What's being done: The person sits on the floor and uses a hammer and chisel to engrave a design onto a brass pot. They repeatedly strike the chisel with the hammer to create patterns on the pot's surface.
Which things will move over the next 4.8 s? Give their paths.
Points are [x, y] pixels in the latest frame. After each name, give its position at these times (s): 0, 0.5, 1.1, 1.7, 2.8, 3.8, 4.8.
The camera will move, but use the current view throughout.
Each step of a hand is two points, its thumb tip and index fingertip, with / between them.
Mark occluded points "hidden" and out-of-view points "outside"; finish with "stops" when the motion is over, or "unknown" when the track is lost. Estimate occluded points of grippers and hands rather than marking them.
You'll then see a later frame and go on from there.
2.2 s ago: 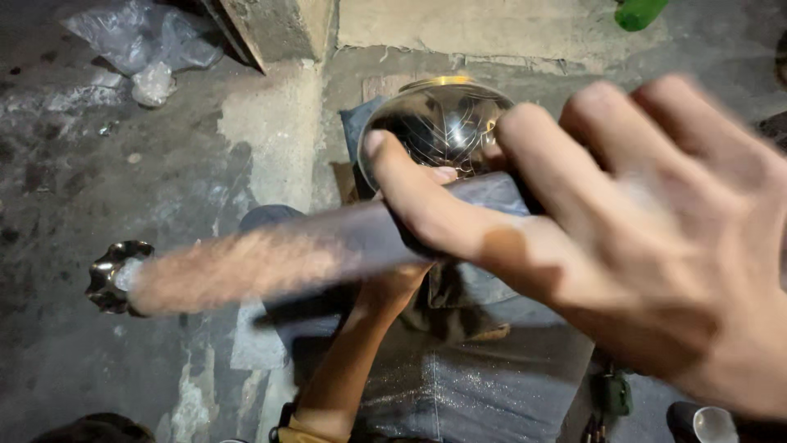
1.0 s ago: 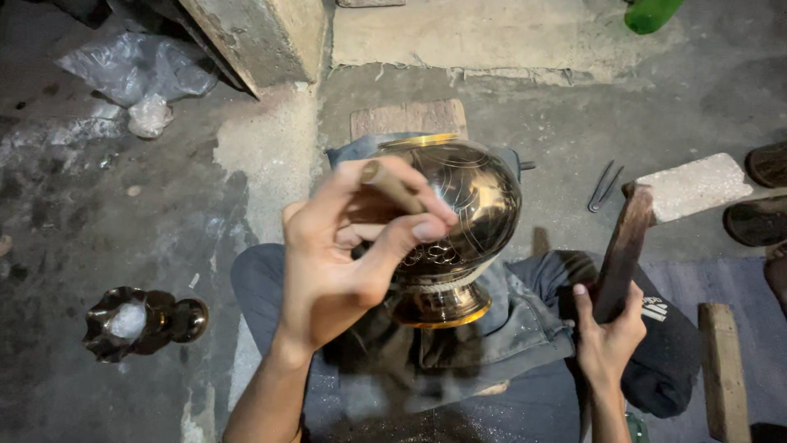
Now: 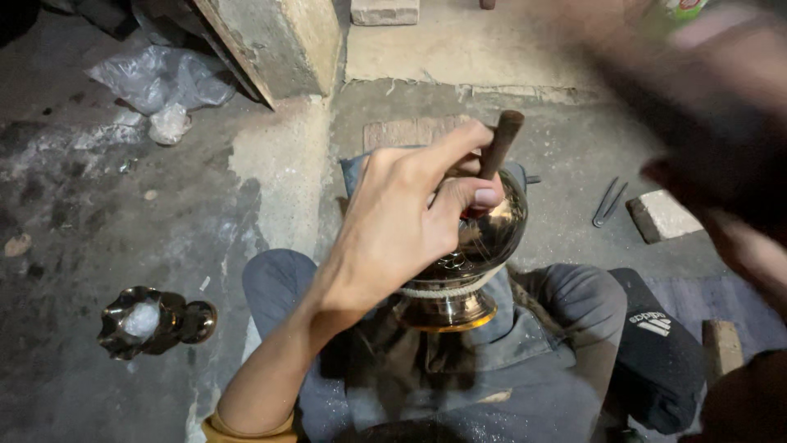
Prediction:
wooden mallet stick: [689, 105] [551, 57] [619, 86] [608, 179] [691, 269] [357, 197] [712, 138]
metal chisel: [497, 150] [463, 170] [488, 181] [541, 200] [587, 252] hidden [531, 208]
left hand: [479, 179]/[495, 145] [465, 192]/[460, 174] [458, 199]/[477, 181] [503, 220]/[545, 183] [524, 245]/[589, 239] [454, 234]/[443, 221] [505, 226]/[527, 195]
right hand: [674, 159]/[668, 107] [597, 138]/[581, 79] [616, 169]/[609, 116] [639, 263]/[644, 226] [592, 311]/[681, 279] [585, 206]/[464, 164] [658, 240]/[675, 146]

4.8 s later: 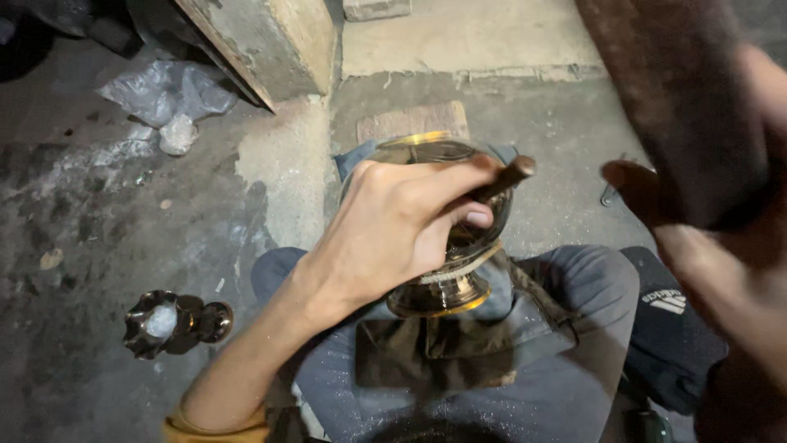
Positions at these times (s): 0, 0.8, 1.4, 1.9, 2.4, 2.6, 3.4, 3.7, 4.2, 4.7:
wooden mallet stick: [676, 98] [625, 213] [622, 279] [703, 189] [342, 169] [320, 255] [395, 192] [535, 152] [736, 238] [709, 278]
metal chisel: [498, 185] [539, 231] [535, 257] [400, 228] hidden hidden hidden [494, 201] [539, 215] [551, 251]
left hand: [474, 206]/[493, 172] [479, 225]/[552, 211] [486, 234]/[524, 247] [414, 222]/[415, 212] [422, 234]/[416, 236] [418, 250]/[409, 243] [437, 241]/[440, 231] [450, 221]/[483, 197] [484, 225]/[545, 199] [502, 250]/[552, 236]
right hand: [633, 209]/[637, 110] [590, 243]/[702, 204] [564, 273]/[646, 268] [578, 241]/[622, 212] [565, 208]/[515, 157] [565, 215]/[453, 181] [584, 198]/[512, 117] [661, 205]/[618, 96] [644, 227]/[678, 206] [601, 254]/[711, 217]

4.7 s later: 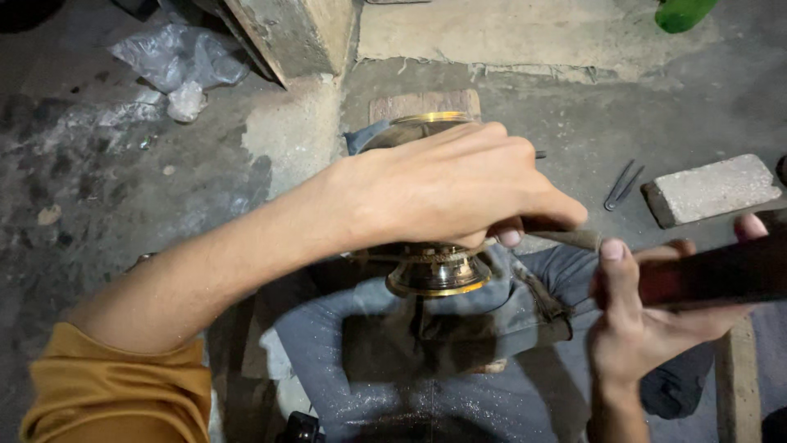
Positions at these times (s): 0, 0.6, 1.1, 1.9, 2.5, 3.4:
wooden mallet stick: [713, 274] [702, 244] [707, 258] [562, 130] [423, 137] [620, 208]
metal chisel: [559, 234] [562, 236] [565, 230] [465, 199] [500, 208] [552, 221]
left hand: [510, 231]/[562, 220] [527, 240]/[604, 221] [537, 210]/[601, 215] [465, 218]/[469, 202] [478, 219]/[480, 212] [504, 224]/[569, 203]
right hand: [607, 245]/[722, 214] [582, 268]/[650, 267] [574, 274]/[653, 263] [605, 209]/[653, 119] [607, 192]/[540, 89] [643, 226]/[743, 178]

